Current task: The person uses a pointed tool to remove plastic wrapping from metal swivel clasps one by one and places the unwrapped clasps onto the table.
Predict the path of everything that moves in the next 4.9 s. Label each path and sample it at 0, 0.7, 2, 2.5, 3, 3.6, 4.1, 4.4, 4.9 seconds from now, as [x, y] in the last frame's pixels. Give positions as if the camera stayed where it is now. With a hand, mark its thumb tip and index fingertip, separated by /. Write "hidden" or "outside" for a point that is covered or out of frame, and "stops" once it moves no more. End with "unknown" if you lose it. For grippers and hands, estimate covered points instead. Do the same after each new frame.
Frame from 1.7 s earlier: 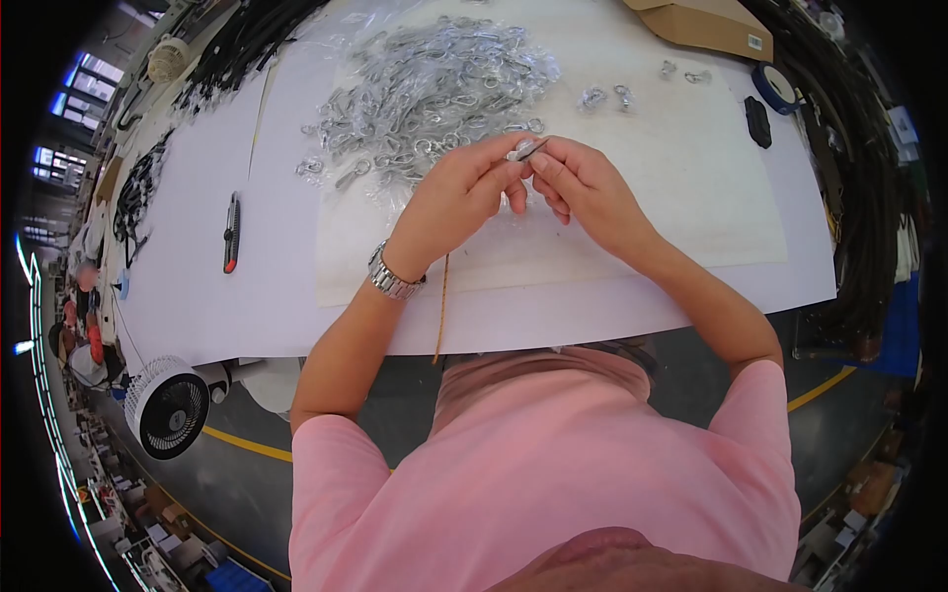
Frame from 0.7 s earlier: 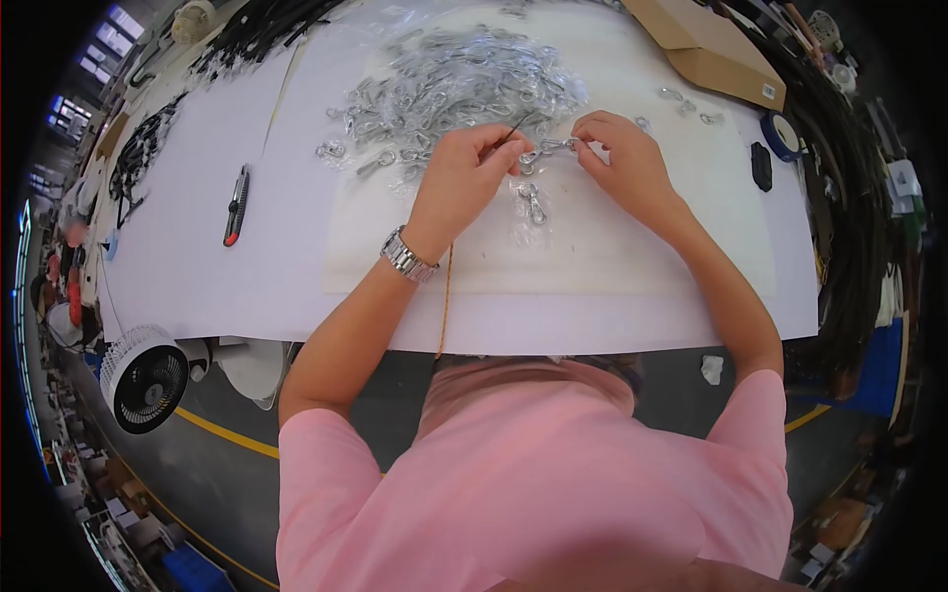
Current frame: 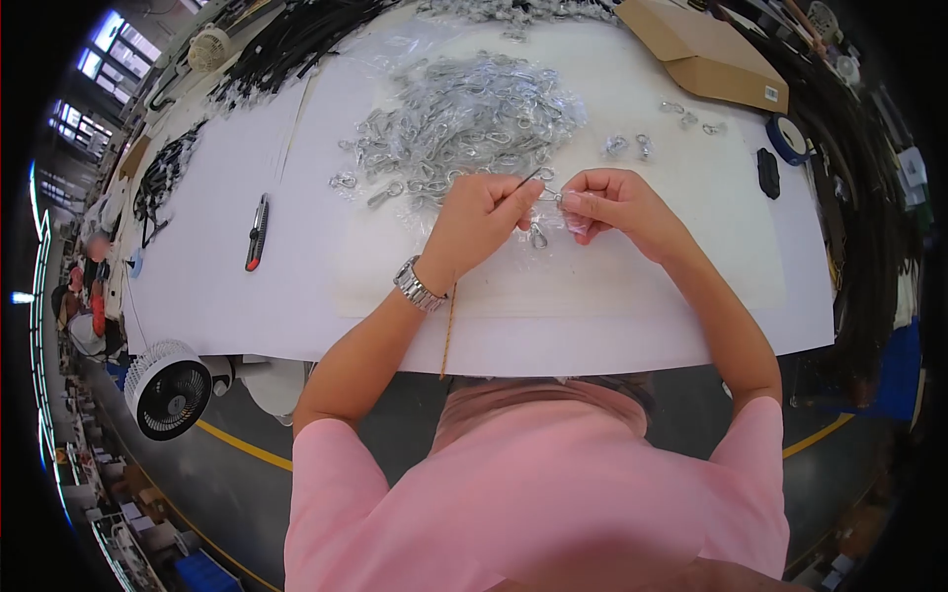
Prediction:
pointed tool with yellow handle and cord: [464, 259] [479, 243] [471, 276] [469, 283] [507, 267] [488, 255] [492, 259] [494, 260] [493, 275]
metal swivel clasp: [550, 194] [578, 178] [555, 223] [561, 252] [561, 193] [539, 192] [546, 193] [550, 186] [564, 186]
left hand: [539, 192]/[526, 219] [529, 166]/[529, 187] [550, 207]/[541, 203] [552, 206]/[545, 203] [567, 206]/[570, 217] [541, 192]/[548, 198] [542, 191]/[549, 188] [544, 186]/[549, 184] [561, 195]/[551, 207]
right hand: [566, 196]/[566, 206] [583, 164]/[562, 178] [564, 237]/[553, 234] [548, 233]/[536, 242] [578, 172]/[543, 178] [608, 160]/[578, 163] [608, 158]/[573, 161] [599, 165]/[568, 163] [587, 178]/[557, 173]

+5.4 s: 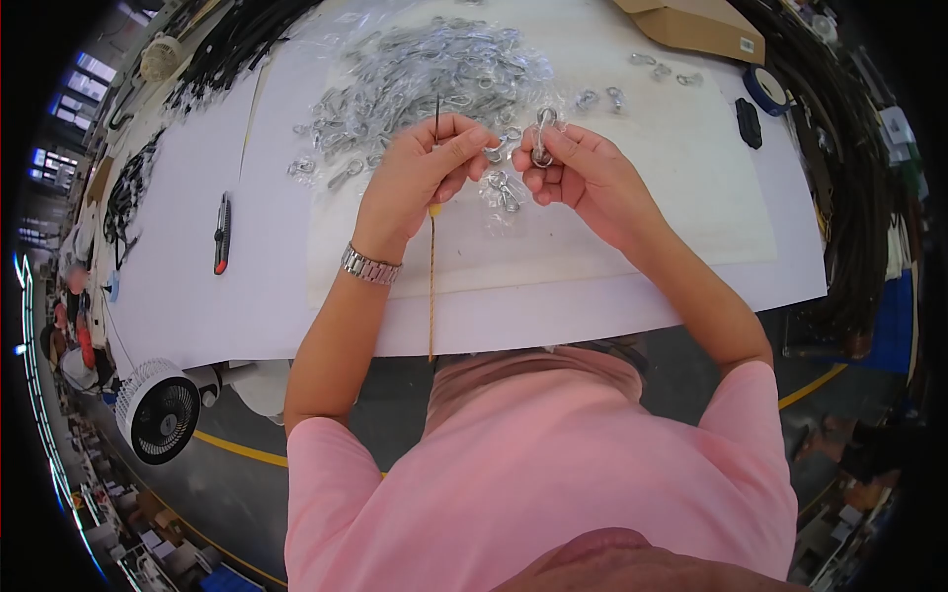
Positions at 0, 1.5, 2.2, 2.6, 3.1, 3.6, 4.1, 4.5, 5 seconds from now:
pointed tool with yellow handle and cord: [434, 215] [454, 231] [429, 229] [420, 212] [438, 237] [441, 223] [449, 242] [463, 217] [457, 225]
metal swivel clasp: [544, 138] [508, 152] [590, 95] [648, 121] stops
metal swivel clasp: [504, 191] [504, 191] [504, 191] [514, 159] [525, 166] [524, 164] [534, 181] [521, 177] [541, 153]
left hand: [490, 137]/[498, 144] [508, 163]/[535, 141] [486, 143]/[501, 144] [463, 130]/[476, 138] [509, 162]/[507, 172] [498, 149]/[482, 171] [514, 157]/[493, 183] [502, 145]/[498, 158] [515, 136]/[514, 144]
right hand: [548, 129]/[524, 151] [540, 153]/[525, 163] [593, 102]/[595, 90] [497, 213]/[508, 198] [511, 182]/[524, 169] [518, 185]/[514, 181] [529, 171]/[515, 185] [512, 192]/[503, 199] [549, 124]/[521, 137]

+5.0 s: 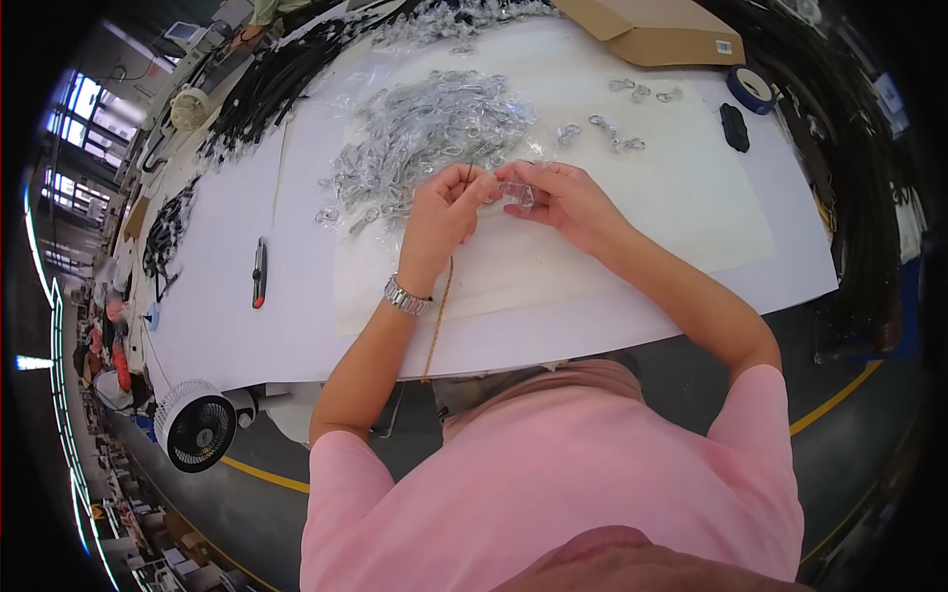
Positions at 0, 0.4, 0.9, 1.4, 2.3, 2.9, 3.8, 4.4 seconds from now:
metal swivel clasp: [514, 191] [502, 164] [504, 170] [503, 183] [503, 176] [502, 195] [490, 199] [494, 184]
left hand: [492, 179]/[495, 185] [496, 178]/[504, 191] [500, 184]/[506, 191] [499, 184]/[506, 192] [493, 179]/[488, 161] [471, 174]/[487, 178] [466, 189]/[471, 188] [492, 191]/[510, 176]
right hand: [524, 164]/[504, 178] [509, 131]/[479, 143] [514, 156]/[492, 169] [520, 152]/[502, 164] [522, 158]/[502, 167] [501, 172]/[490, 200] [500, 194]/[501, 215] [510, 188]/[510, 188]

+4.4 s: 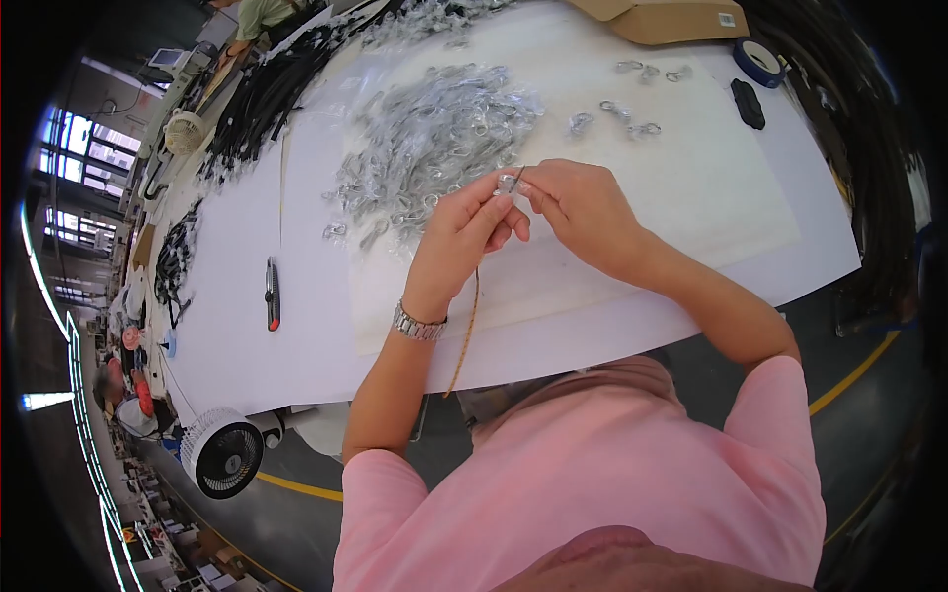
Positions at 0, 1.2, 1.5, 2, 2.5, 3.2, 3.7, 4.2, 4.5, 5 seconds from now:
pointed tool with yellow handle and cord: [477, 269] [443, 279] [442, 289] [456, 256] [471, 276] [486, 274] [486, 278] [481, 274] [474, 267] [469, 262]
metal swivel clasp: [508, 185] [657, 89] stops
metal swivel clasp: hidden [517, 178] [503, 199] [512, 180] [517, 176] [524, 182] [516, 189] [505, 184] [500, 199] [498, 180]
left hand: [508, 195]/[526, 176] [476, 177]/[476, 163] [490, 188]/[487, 196] [463, 169]/[468, 183] [513, 194]/[521, 213] [518, 196]/[527, 202] [519, 200]/[530, 204] [510, 196]/[517, 201] [498, 190]/[511, 194] [481, 179]/[491, 174]
right hand: [527, 190]/[526, 190] [529, 189]/[533, 190] [513, 203]/[516, 211] [530, 185]/[525, 188] [538, 163]/[537, 168] [534, 165]/[542, 173] [543, 131]/[532, 138] [545, 154]/[521, 165] [551, 149]/[527, 158] [544, 153]/[528, 167]

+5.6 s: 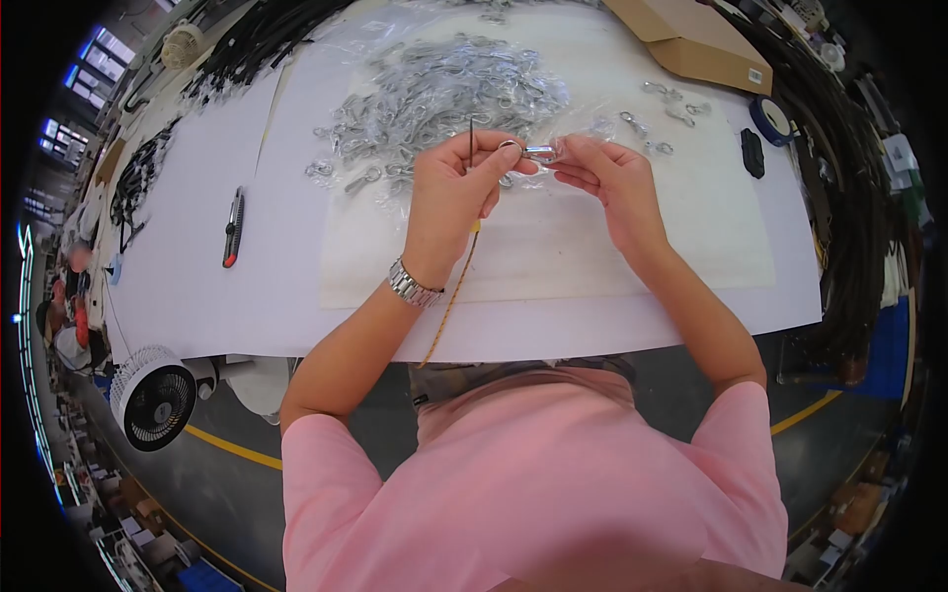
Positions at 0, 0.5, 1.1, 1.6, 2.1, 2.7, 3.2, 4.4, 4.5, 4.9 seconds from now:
pointed tool with yellow handle and cord: [476, 229] [476, 227] [476, 251] [462, 228] [471, 229] [467, 232] [467, 258] [444, 252] [442, 247] [429, 252]
metal swivel clasp: [529, 151] [526, 149] [548, 157] [544, 177] [538, 196] [525, 160] [534, 163] [620, 132] [621, 130] [623, 118]
left hand: [515, 149]/[522, 147] [514, 149]/[519, 146] [533, 161]/[530, 172] [524, 158]/[532, 167] [531, 167]/[536, 166] [526, 163]/[550, 151] [533, 176]/[551, 151] [497, 147]/[512, 151] [480, 135]/[500, 141] [479, 139]/[490, 144]
right hand: [577, 138]/[558, 143] [572, 146]/[553, 138] [564, 148]/[533, 144] [547, 171]/[527, 196] [547, 177]/[519, 195] [560, 161]/[542, 170] [554, 166]/[543, 184] [623, 140]/[626, 118] [602, 153]/[604, 124] [532, 176]/[538, 171]

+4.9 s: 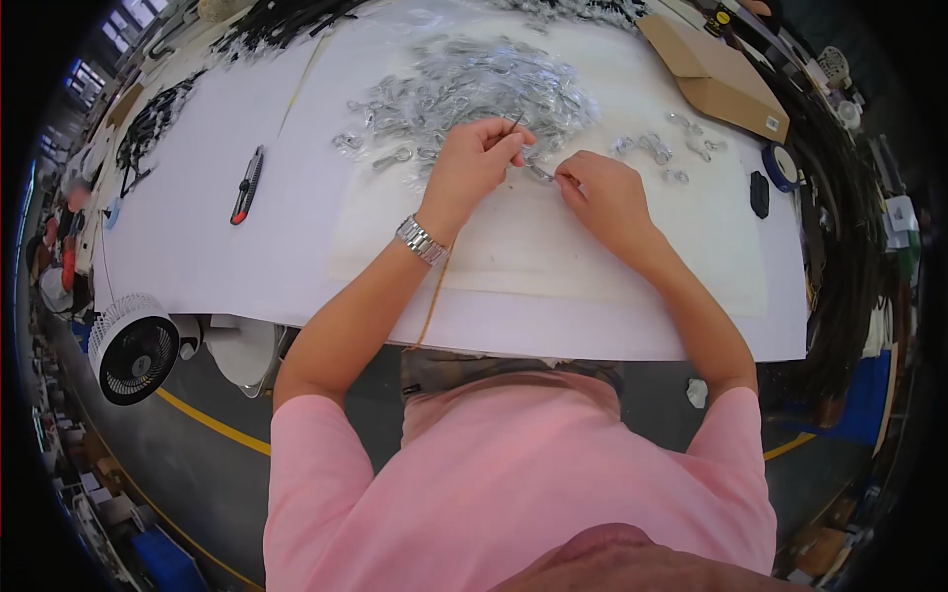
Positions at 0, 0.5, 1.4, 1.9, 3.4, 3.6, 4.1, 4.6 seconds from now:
pointed tool with yellow handle and cord: [455, 237] [471, 218] [471, 230] [476, 231] [535, 220] stops
metal swivel clasp: [539, 172] [555, 174] [547, 196] [574, 192] [603, 151] [598, 166] [601, 157] [607, 157]
left hand: [523, 137]/[531, 144] [545, 161]/[541, 165] [555, 170]/[531, 186] [565, 173]/[544, 185] [595, 157]/[597, 161] [598, 160]/[595, 171] [590, 154]/[590, 154] [594, 159]/[591, 150]
right hand: [563, 182]/[569, 178] [580, 167]/[568, 176] [566, 194]/[552, 194] [576, 192]/[560, 208] [638, 145]/[608, 147] stops

